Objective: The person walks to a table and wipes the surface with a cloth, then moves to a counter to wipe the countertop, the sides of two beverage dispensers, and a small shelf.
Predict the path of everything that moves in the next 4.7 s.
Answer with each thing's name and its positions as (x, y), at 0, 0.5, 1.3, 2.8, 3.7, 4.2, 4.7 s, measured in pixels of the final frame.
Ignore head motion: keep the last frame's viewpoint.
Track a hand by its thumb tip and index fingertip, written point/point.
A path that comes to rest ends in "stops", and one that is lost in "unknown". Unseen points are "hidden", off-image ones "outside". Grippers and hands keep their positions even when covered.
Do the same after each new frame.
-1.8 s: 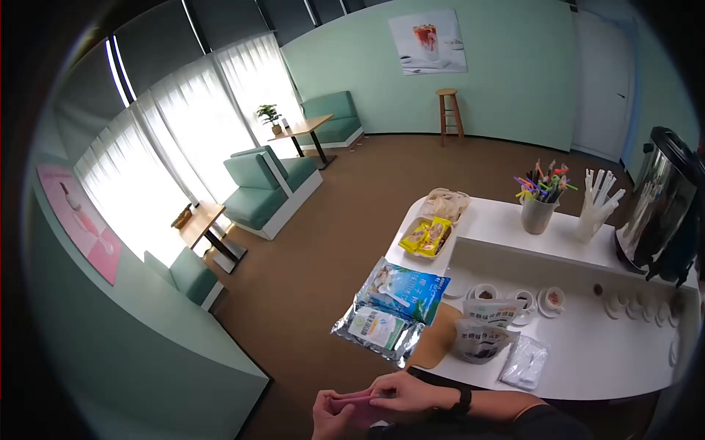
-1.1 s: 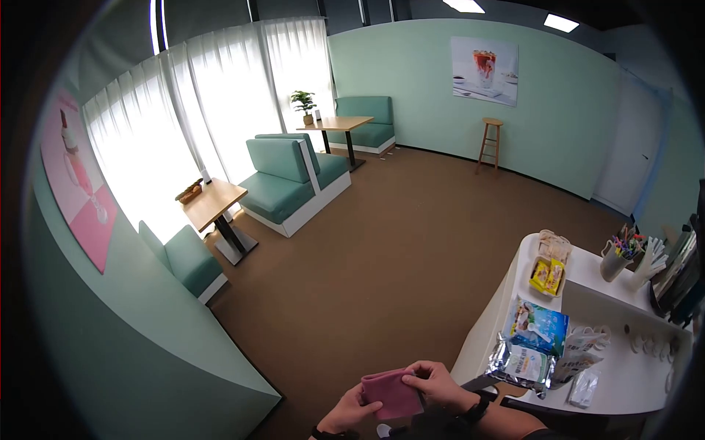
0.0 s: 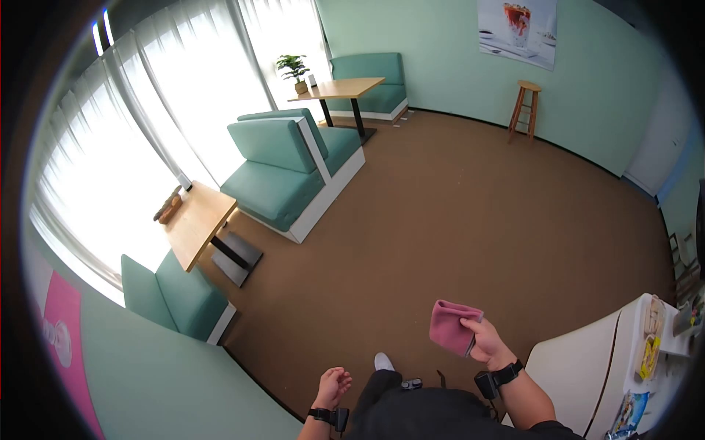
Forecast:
pink cloth: (454, 327) (439, 218) (416, 125) (389, 77) (354, 83) (356, 77) (345, 80)
left hand: (340, 370)/(341, 369) (339, 247)/(342, 248) (346, 151)/(348, 152) (344, 84)/(345, 85) (339, 88)/(339, 89) (330, 84)/(328, 84) (325, 86)/(321, 86)
right hand: (463, 319)/(453, 310) (450, 211)/(444, 207) (423, 120)/(419, 121) (390, 74)/(390, 76) (352, 85)/(351, 83) (353, 78)/(358, 75) (342, 81)/(344, 80)

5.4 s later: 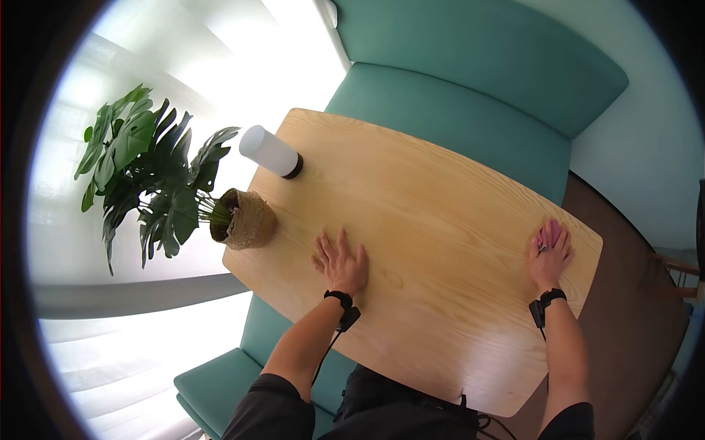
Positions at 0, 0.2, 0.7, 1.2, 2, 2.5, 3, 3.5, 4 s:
pink cloth: (549, 238) (548, 238) (440, 170) (369, 253) (322, 251) (395, 172) (299, 284) (436, 213) (314, 303)
left hand: (360, 248)/(339, 230) (363, 252)/(343, 233) (351, 251)/(338, 229) (292, 254)/(296, 241) (280, 261)/(285, 264) (281, 264)/(284, 269) stops
right hand: (536, 242)/(552, 222) (536, 242)/(558, 226) (425, 178)/(438, 158) (352, 266)/(364, 239) (314, 266)/(317, 241) (380, 180)/(396, 161) (299, 303)/(289, 276) (417, 224)/(440, 198) (313, 320)/(304, 296)

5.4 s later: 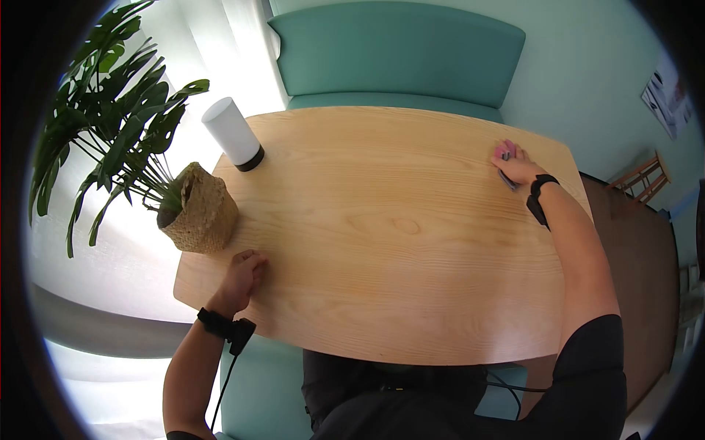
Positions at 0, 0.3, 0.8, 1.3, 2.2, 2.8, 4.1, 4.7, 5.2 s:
pink cloth: (506, 155) (470, 135) (380, 187) (481, 136) (522, 168) (388, 139) (526, 208) (424, 292) (542, 267)
left hand: (263, 255)/(264, 262) (263, 255)/(263, 263) (264, 254)/(264, 261) (265, 253)/(265, 261) (311, 228)/(312, 236) (314, 226)/(314, 233) stops
right hand: (492, 158)/(504, 143) (456, 141)/(466, 129) (374, 211)/(369, 186) (467, 140)/(480, 132) (508, 169)/(521, 157) (374, 152)/(381, 131) (508, 218)/(521, 198) (416, 319)/(410, 279) (525, 285)/(536, 251)

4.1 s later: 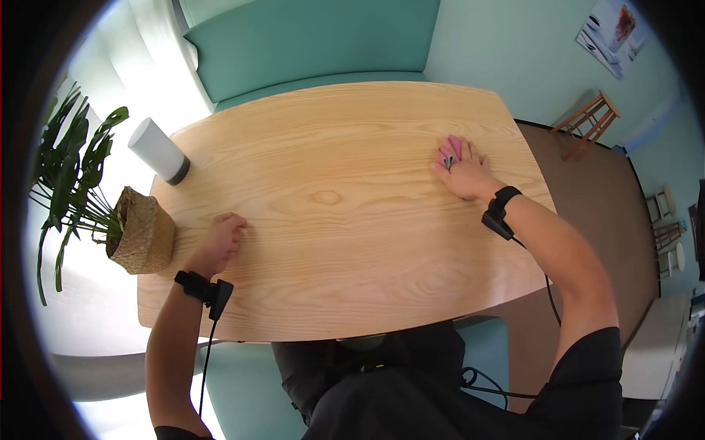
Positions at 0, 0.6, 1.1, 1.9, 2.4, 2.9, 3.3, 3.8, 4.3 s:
pink cloth: (452, 155) (353, 258) (481, 210) (461, 95) (340, 146) (485, 167) (303, 299) (540, 236) (480, 170)
right hand: (433, 168)/(445, 147) (352, 288)/(337, 248) (467, 232)/(472, 195) (442, 98)/(458, 89) (336, 166)/(335, 141) (467, 179)/(478, 158) (304, 331)/(285, 290) (525, 247)/(534, 227) (467, 185)/(472, 167)

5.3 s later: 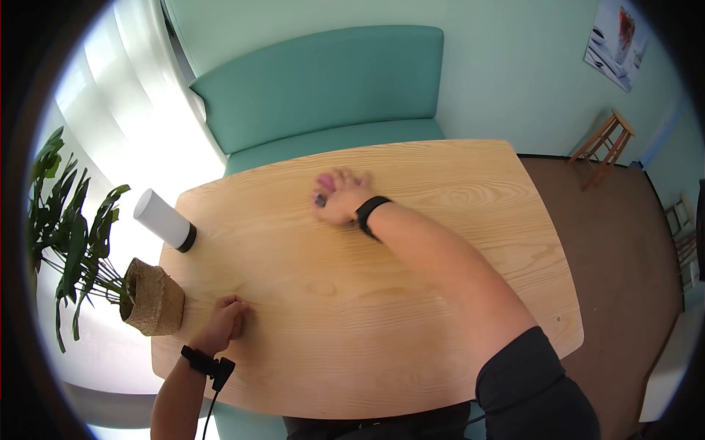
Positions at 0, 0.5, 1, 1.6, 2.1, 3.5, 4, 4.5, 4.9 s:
pink cloth: (327, 190) (476, 210) (474, 220) (312, 239) (498, 194) (511, 205) (353, 252) (245, 340) (504, 267)
left hand: (244, 304)/(243, 310) (244, 307)/(244, 314) (245, 309)/(245, 314) (245, 309)/(244, 313) (248, 309)/(250, 314) (248, 309)/(249, 314) (238, 324)/(237, 329) (232, 353)/(233, 358) (261, 350)/(261, 353)
right hand: (319, 206)/(324, 188) (458, 223)/(476, 199) (449, 232)/(473, 206) (304, 260)/(306, 230) (481, 200)/(499, 181) (491, 210)/(515, 193) (336, 273)/(347, 238) (241, 368)/(236, 339) (483, 286)/(502, 253)

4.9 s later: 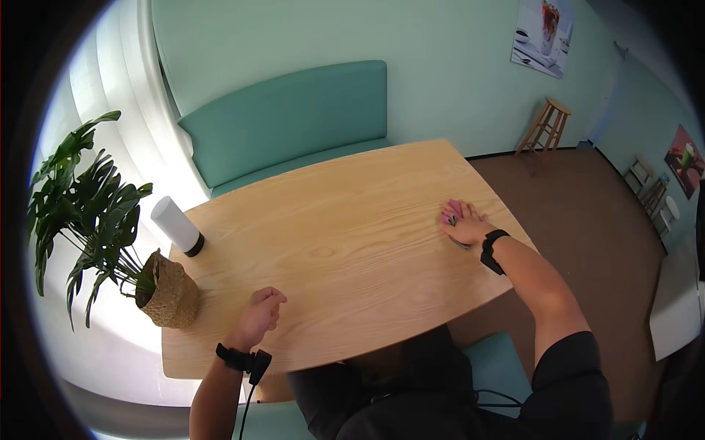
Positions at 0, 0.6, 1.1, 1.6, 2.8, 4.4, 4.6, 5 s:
pink cloth: (454, 214) (319, 307) (412, 262) (511, 238) (465, 167) hidden hidden (627, 179)
left hand: (282, 298)/(282, 301) (306, 278)/(308, 282) (292, 290)/(291, 294) (311, 290)/(310, 296) (330, 235)/(332, 238) unknown
right hand: (441, 228)/(450, 208) (317, 335)/(307, 304) (405, 284)/(400, 256) (498, 247)/(506, 231) (462, 177)/(457, 164) unknown

